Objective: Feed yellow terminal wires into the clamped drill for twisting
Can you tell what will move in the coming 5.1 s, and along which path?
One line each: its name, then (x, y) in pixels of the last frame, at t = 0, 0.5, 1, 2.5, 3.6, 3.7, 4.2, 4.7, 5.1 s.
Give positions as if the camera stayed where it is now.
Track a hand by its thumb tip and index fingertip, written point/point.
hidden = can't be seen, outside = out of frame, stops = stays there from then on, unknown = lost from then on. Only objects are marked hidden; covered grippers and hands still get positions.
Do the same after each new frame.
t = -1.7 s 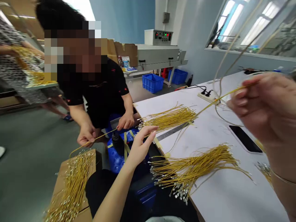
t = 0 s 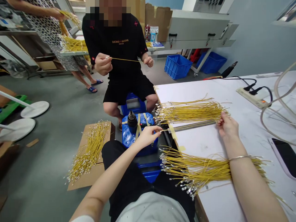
left hand: (160, 132)/(163, 131) (166, 130)/(165, 132) (168, 130)/(167, 132) stops
right hand: (219, 111)/(224, 118) (220, 114)/(223, 118) (219, 116)/(221, 117) (219, 119)/(222, 121) (219, 119)/(222, 121) (219, 119)/(221, 121) (219, 119)/(221, 121) (219, 119)/(219, 121) (220, 119)/(222, 119)

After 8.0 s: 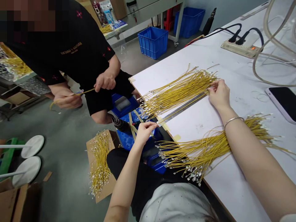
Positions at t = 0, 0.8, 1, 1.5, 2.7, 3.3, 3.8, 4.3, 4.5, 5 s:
yellow terminal wire: (183, 108) (183, 108) (183, 108) (184, 107) (173, 107) (146, 109) (137, 105) (138, 105) (139, 105) (137, 108)
left hand: (158, 124)/(158, 126) (157, 125)/(158, 126) (157, 125)/(158, 127) (157, 125)/(159, 127) (143, 129)/(146, 130) (114, 134)/(117, 134) (107, 126)/(110, 125) (108, 124)/(111, 125) (108, 125)/(111, 125) (111, 124)/(114, 123)
right hand: (209, 90)/(211, 85) (210, 89)/(212, 85) (210, 90)/(212, 85) (210, 89)/(212, 86) (200, 88)/(203, 84) (171, 89)/(173, 86) (161, 88)/(163, 86) stops

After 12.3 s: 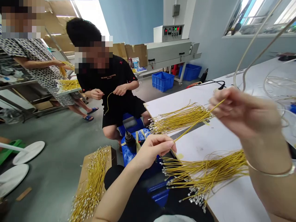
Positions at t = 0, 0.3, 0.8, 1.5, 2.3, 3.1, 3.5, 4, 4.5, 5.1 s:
yellow terminal wire: (198, 121) (202, 119) (184, 130) (187, 130) (188, 128) (188, 129) stops
left hand: (176, 142)/(176, 151) (166, 143)/(167, 149) (162, 144)/(161, 143) (164, 141)/(163, 142) (168, 140)/(165, 144) (168, 140)/(165, 143) (167, 141)/(165, 142) (166, 141)/(164, 143) stops
right hand: (224, 93)/(224, 100) (231, 89)/(235, 95) (203, 113)/(202, 116) (205, 118)/(206, 115) (206, 117)/(208, 116) (206, 118)/(207, 117) (205, 120)/(207, 118) stops

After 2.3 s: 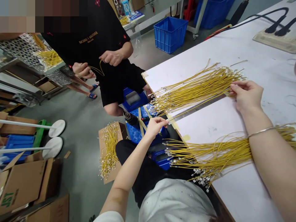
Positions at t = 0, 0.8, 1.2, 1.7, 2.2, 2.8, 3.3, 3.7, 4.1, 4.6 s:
yellow terminal wire: (200, 104) (199, 105) (196, 107) (196, 108) (198, 107) (197, 108) (195, 108) (195, 108) (179, 109) (159, 110)
left hand: (171, 121)/(167, 125) (171, 122)/(168, 124) (170, 123)/(168, 123) (169, 122)/(167, 124) (168, 123)/(167, 124) (167, 124)/(168, 125) (165, 125)/(166, 125) (162, 126)/(164, 126) (148, 130)/(150, 130) (130, 132)/(132, 133)
right hand: (229, 87)/(233, 84) (228, 88)/(230, 86) (226, 90)/(230, 87) (227, 89)/(230, 87) (227, 89)/(230, 87) (227, 90)/(230, 89) (227, 89)/(229, 89) (227, 87)/(231, 85) (207, 87)/(210, 85) (183, 86)/(188, 85)

